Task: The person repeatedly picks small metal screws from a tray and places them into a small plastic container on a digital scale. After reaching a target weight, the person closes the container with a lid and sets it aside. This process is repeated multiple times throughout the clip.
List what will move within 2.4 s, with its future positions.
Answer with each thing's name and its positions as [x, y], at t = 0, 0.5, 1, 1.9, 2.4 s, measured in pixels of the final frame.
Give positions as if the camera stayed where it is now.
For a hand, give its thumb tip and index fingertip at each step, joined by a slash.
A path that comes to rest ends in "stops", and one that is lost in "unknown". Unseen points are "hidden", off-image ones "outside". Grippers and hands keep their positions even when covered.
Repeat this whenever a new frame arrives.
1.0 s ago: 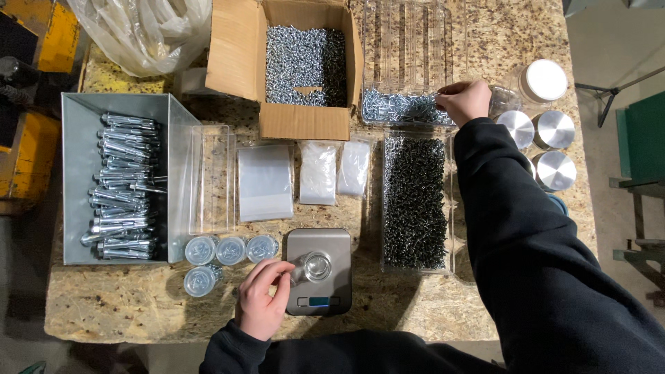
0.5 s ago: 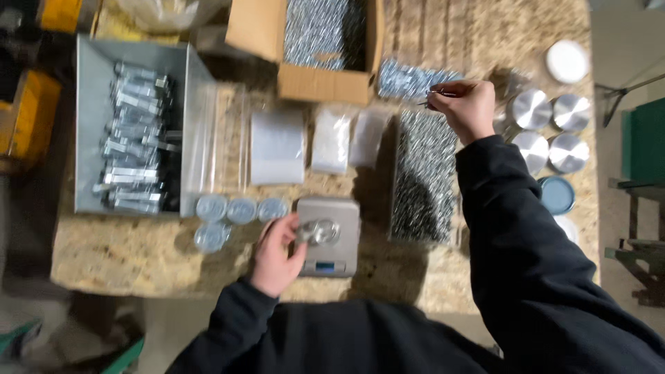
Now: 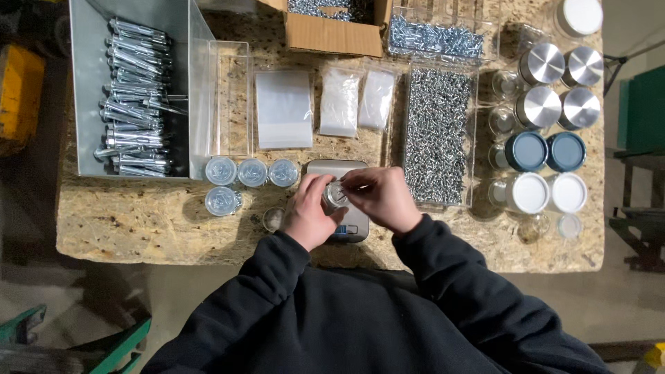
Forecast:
right hand: [344, 194]/[339, 186] [342, 196]/[336, 197] [341, 199]/[342, 202] [347, 204]/[343, 202] [440, 66]/[443, 51]

